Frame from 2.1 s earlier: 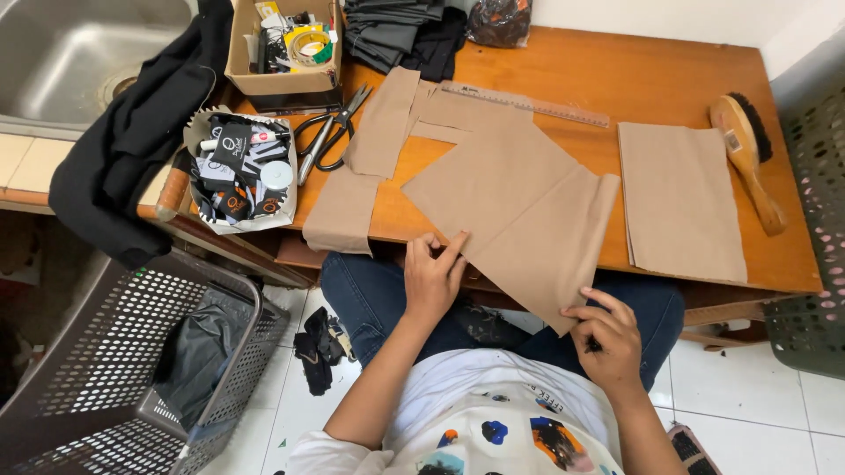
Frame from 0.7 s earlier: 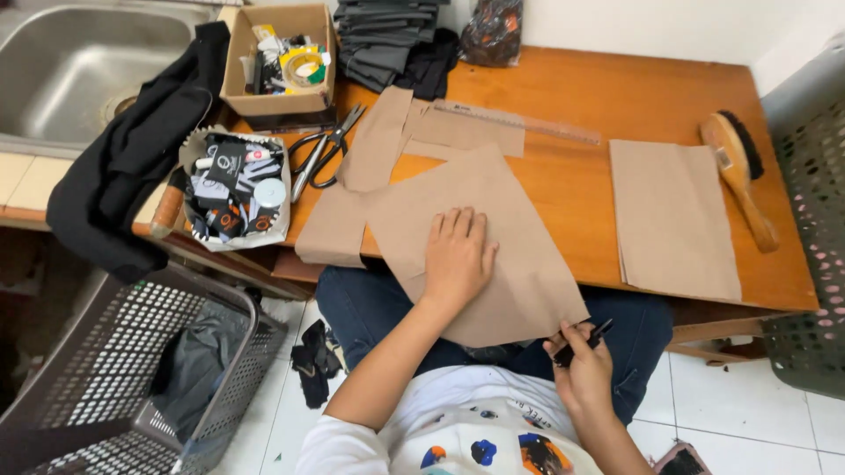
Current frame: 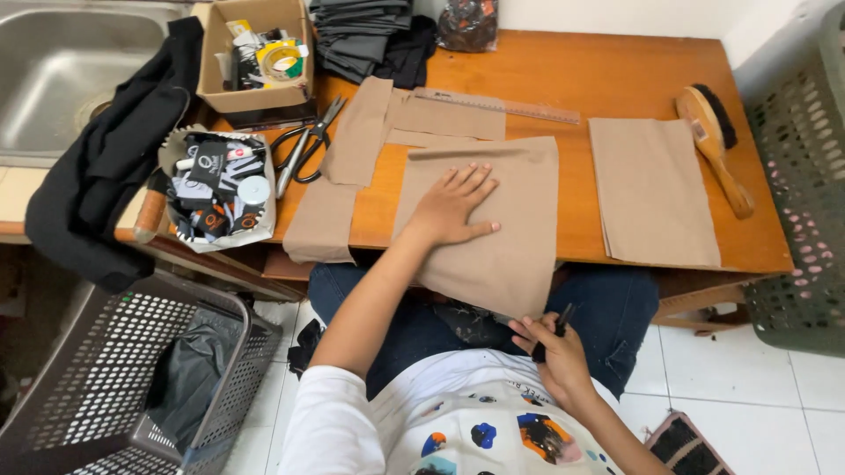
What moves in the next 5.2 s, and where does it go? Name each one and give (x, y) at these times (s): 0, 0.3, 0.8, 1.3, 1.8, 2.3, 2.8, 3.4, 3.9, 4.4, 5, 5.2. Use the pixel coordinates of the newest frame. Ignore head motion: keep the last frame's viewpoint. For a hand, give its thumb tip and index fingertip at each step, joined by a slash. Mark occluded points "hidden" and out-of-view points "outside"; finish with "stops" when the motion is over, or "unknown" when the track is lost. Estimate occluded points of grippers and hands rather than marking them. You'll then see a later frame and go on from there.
large tan fabric piece: (483, 224) (481, 188) (474, 202) (481, 222) stops
small black thread snips: (553, 332) (559, 327) (560, 290) (565, 335) (555, 334) (553, 356) (548, 353) (548, 353) (549, 350) (544, 336) (550, 342) (547, 343)
left hand: (498, 225)/(496, 179) (497, 210)/(493, 196) (495, 291)/(485, 276) (511, 302)/(518, 292) (525, 321)/(520, 305) (536, 329)/(521, 305) (554, 334)/(545, 315) (552, 331)/(552, 321) (558, 330)/(553, 320) (539, 336)/(532, 330) (546, 337)/(540, 331) (546, 335)/(539, 328)
right hand: (528, 320)/(551, 332) (535, 315)/(551, 329) (527, 282)/(551, 299) (586, 313)/(553, 325) (571, 314)/(542, 329) (564, 327)/(538, 353) (558, 324)/(536, 352) (557, 321)/(537, 350) (560, 322)/(538, 347) (555, 324)/(534, 314) (563, 319)/(541, 341) (564, 322)/(545, 343)

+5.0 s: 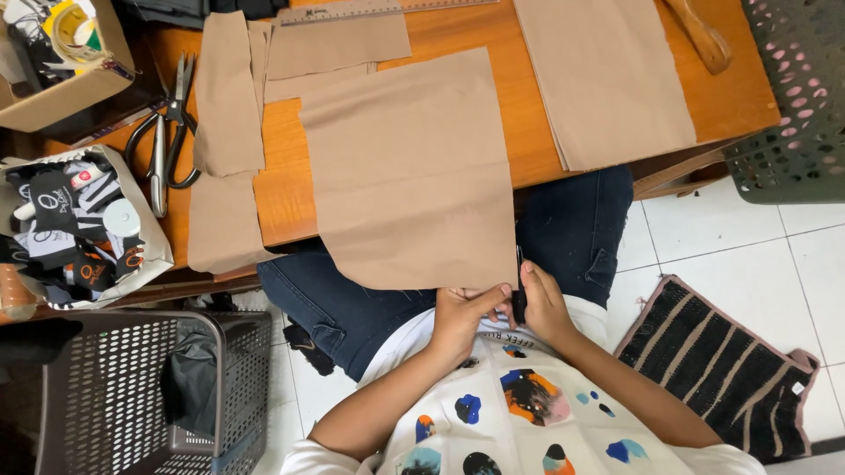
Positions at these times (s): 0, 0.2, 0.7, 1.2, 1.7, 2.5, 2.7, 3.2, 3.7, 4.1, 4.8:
small black thread snips: (519, 289) (517, 291) (516, 291) (517, 292) (516, 293) (517, 271) (517, 269) (519, 260) (517, 239) stops
right hand: (529, 261)/(510, 289) (530, 263)/(515, 291) (529, 258)/(515, 291) (530, 259)/(519, 291) (528, 259)/(517, 289) (528, 247)/(513, 276) (527, 246)/(513, 276) (531, 241)/(517, 274) (530, 219)/(514, 249) stops

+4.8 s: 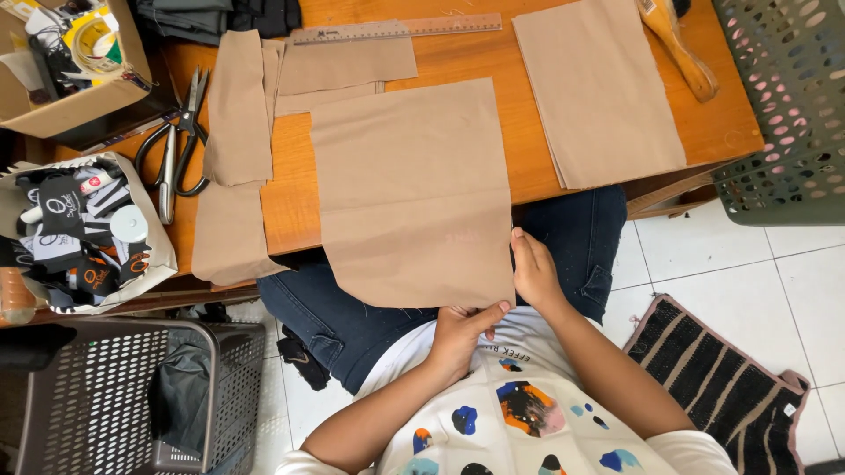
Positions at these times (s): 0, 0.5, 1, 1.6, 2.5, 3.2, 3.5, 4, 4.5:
right hand: (526, 231)/(510, 261) (524, 231)/(512, 259) (529, 227)/(513, 255) (518, 222)/(493, 245) (519, 226)/(502, 249) (516, 220)/(497, 248) (521, 225)/(505, 248) (515, 216)/(497, 246) (515, 216)/(495, 238)

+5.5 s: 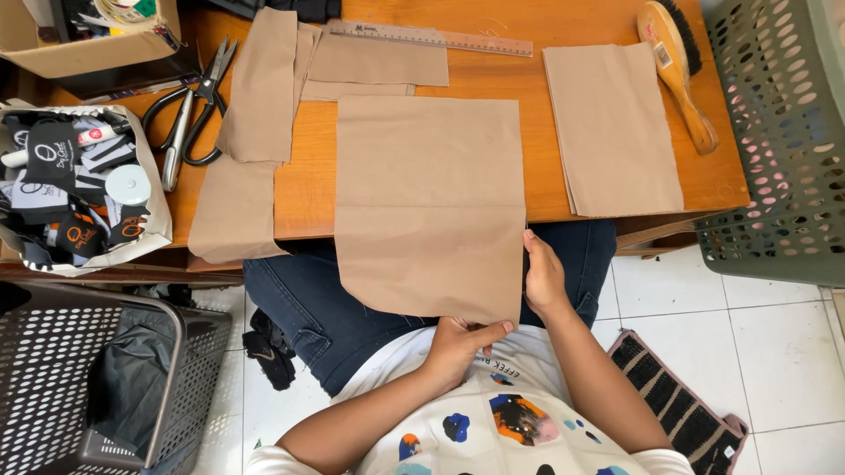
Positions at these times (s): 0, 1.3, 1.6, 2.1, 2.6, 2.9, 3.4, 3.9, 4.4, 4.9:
right hand: (534, 229)/(516, 248) (530, 231)/(515, 229) (529, 229)/(511, 231) (530, 229)/(514, 230) (531, 230)/(515, 235) (530, 228)/(510, 231) (529, 227)/(505, 231) (533, 229)/(516, 234) (535, 220)/(527, 249) (532, 231)/(507, 238)

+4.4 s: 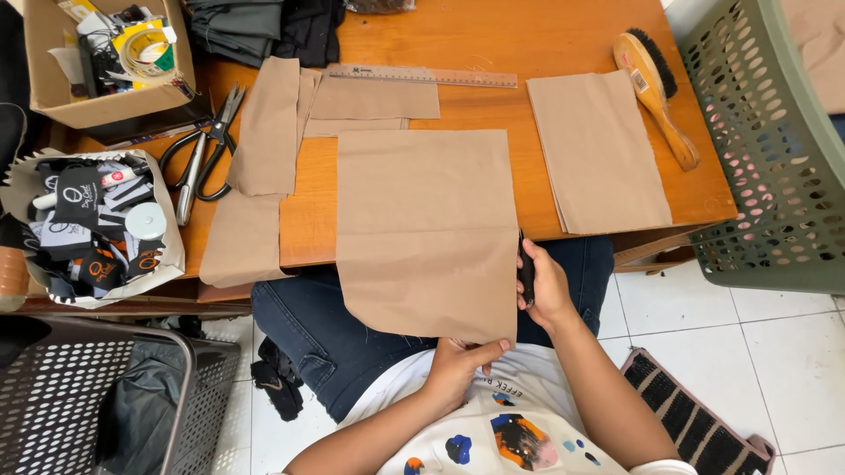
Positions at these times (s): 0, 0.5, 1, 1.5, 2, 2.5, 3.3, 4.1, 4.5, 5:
large tan fabric piece: (428, 234) (427, 234) (426, 233) (427, 231) (426, 231) (427, 231) (429, 231) (432, 220) (438, 212) (436, 184)
small black thread snips: (527, 269) (519, 272) (517, 275) (517, 264) (518, 254) (518, 243) (521, 244) (544, 261) (545, 250) (545, 135)
left hand: (509, 344)/(503, 342) (509, 344)/(510, 342) (508, 342)/(509, 342) (508, 342)/(509, 342) (508, 341)/(504, 349) (509, 341)/(506, 348) (507, 341)/(503, 348) (496, 362)/(516, 381) (509, 192)/(528, 175) (475, 117)/(468, 92)
right hand: (525, 240)/(519, 268) (524, 250)/(501, 258) (520, 252)/(501, 273) (519, 249)/(522, 273) (518, 249)/(519, 274) (516, 248)/(520, 275) (516, 249)/(527, 278) (512, 262)/(533, 269) (516, 252)/(537, 257) (516, 150)/(538, 141)

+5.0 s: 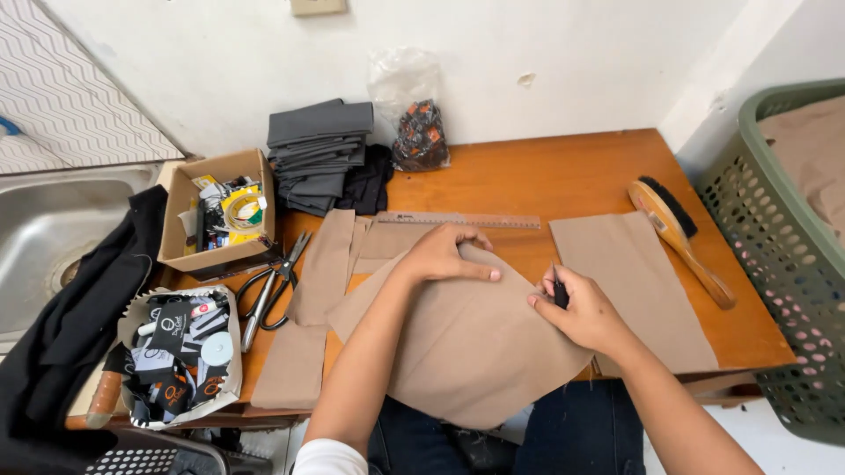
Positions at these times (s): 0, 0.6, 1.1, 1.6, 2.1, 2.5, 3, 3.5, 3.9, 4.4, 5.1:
large tan fabric piece: (462, 332) (454, 301) (453, 299) stops
small black thread snips: (560, 292) (501, 230) (492, 240) (487, 242) (486, 242) (484, 243) (484, 242) (486, 237) (481, 239) stops
left hand: (495, 277)/(489, 252) (480, 243)/(485, 234) stops
right hand: (535, 303)/(554, 297) (507, 209)/(486, 234) (494, 232)/(490, 253) (485, 240)/(495, 257) (484, 239)/(495, 257) (481, 241)/(494, 257) (481, 242)/(495, 257) (489, 234)/(498, 257) stops

